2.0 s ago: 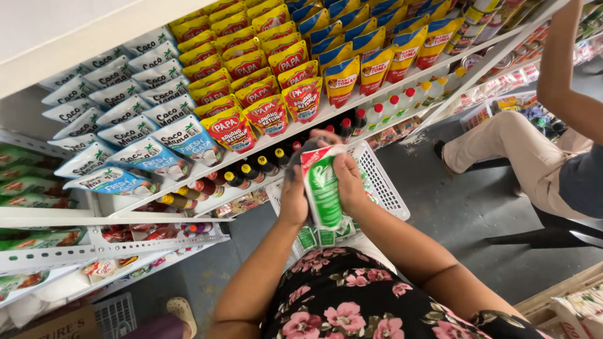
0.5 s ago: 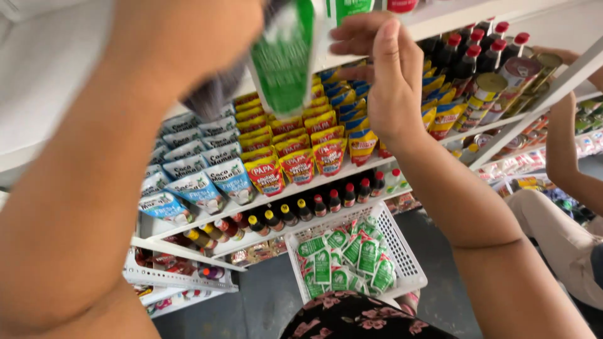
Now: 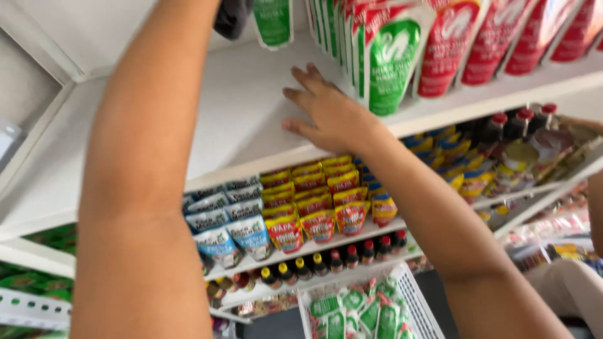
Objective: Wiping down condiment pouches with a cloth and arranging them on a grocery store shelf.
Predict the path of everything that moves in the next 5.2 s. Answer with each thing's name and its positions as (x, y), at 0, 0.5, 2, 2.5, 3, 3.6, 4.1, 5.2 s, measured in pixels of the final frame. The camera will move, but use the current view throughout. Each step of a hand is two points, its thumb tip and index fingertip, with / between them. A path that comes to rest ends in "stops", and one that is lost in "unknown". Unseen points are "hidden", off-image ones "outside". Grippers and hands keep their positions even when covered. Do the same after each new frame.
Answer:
dark gray cloth: hidden (259, 27) (273, 34) (278, 64) (287, 126) (355, 298) (358, 317) (349, 287)
green vinegar pouch: hidden outside outside (298, 10) stops
green vinegar pouch: hidden hidden hidden hidden hidden hidden (382, 318) (380, 287)
right hand: (286, 124)/(285, 90) (289, 132)/(291, 108) (286, 133)/(290, 99) (294, 128)/(302, 92) (320, 172)/(323, 156) (380, 316)/(384, 306) (379, 319)/(391, 319) (376, 284)/(376, 275)

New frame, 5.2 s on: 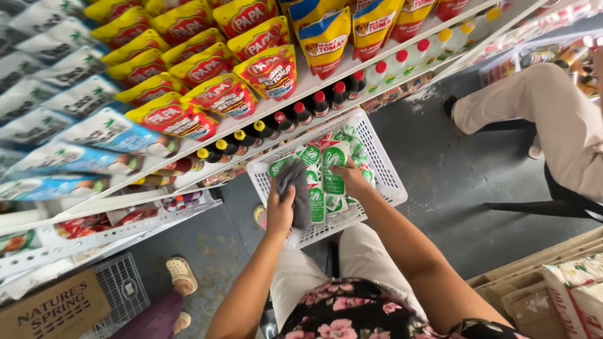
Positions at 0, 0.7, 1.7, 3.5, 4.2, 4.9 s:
dark gray cloth: (295, 191) (338, 208) (361, 244) hidden hidden hidden
green vinegar pouch: (334, 169) (326, 161) (360, 180) hidden hidden hidden
left hand: (291, 187)/(287, 171) (319, 229)/(343, 212) (340, 257)/(366, 248) unknown
right hand: (330, 167)/(330, 156) (386, 150)/(321, 150) (373, 146)/(325, 145) unknown

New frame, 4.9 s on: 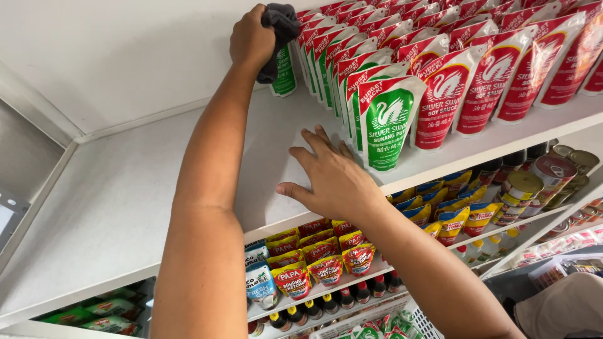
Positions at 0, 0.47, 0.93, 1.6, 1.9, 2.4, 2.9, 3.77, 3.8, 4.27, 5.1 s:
dark gray cloth: (279, 34) (275, 29) (312, 167) outside outside outside (333, 314) outside outside (425, 330) (381, 327)
green vinegar pouch: hidden hidden hidden hidden outside outside (352, 314) outside outside outside outside
right hand: (281, 191)/(295, 151) (284, 189)/(298, 148) (292, 195)/(304, 168) (373, 327)/(372, 319) outside outside (362, 318)/(363, 326) (418, 279)/(415, 288) (419, 283)/(414, 291) (390, 297)/(381, 307) (385, 271)/(382, 278)

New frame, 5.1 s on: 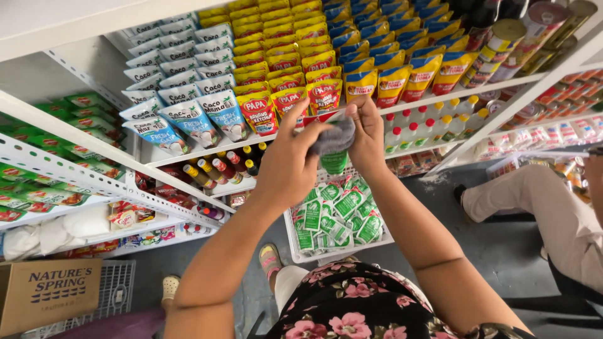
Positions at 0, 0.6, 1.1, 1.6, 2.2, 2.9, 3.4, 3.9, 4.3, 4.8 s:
dark gray cloth: (334, 137) hidden hidden outside outside outside (309, 26) (322, 157) (322, 197) (330, 190)
green vinegar pouch: (334, 153) hidden hidden outside outside outside hidden hidden hidden hidden
right hand: (352, 104)/(348, 112) (323, 0)/(323, 1) outside outside outside outside (313, 49)/(313, 20) (350, 157)/(350, 148) (351, 186)/(353, 180) (353, 193)/(354, 190)

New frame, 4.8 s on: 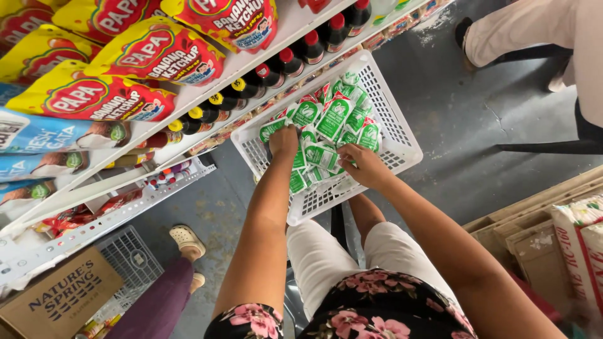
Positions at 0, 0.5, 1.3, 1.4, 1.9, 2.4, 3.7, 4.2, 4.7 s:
dark gray cloth: (308, 169) (326, 198) (369, 280) (369, 281) outside outside hidden hidden hidden
green vinegar pouch: (273, 129) (316, 153) (332, 217) (334, 215) (398, 227) (435, 316) hidden hidden hidden
left hand: (292, 132)/(291, 131) (310, 206)/(309, 190) (352, 294)/(391, 292) (348, 295)/(387, 293) outside outside unknown
right hand: (340, 162)/(340, 154) (331, 147)/(320, 144) (427, 195)/(331, 185) (434, 192)/(337, 184) (450, 138)/(379, 172) (405, 219)/(294, 205) unknown

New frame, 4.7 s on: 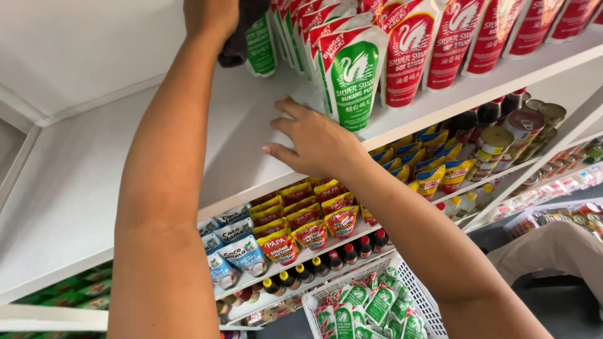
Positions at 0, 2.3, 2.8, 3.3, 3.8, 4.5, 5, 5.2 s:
dark gray cloth: (240, 33) (250, 148) (340, 284) outside (379, 336) (365, 260) (373, 283) (378, 295)
green vinegar pouch: hidden hidden hidden (376, 316) (390, 316) (382, 296) (365, 281) (375, 283)
left hand: outside (228, 103)/(220, 108) (344, 286)/(339, 275) (360, 329)/(351, 332) (382, 331)/(373, 329) (361, 273)/(349, 251) (376, 307)/(377, 279) (377, 318)/(382, 290)
right hand: (268, 151)/(276, 126) (286, 170)/(289, 154) (372, 283)/(372, 268) (390, 327)/(391, 320) (398, 319)/(399, 321) (390, 269)/(360, 275) (415, 268)/(356, 274) (413, 262)/(363, 267)

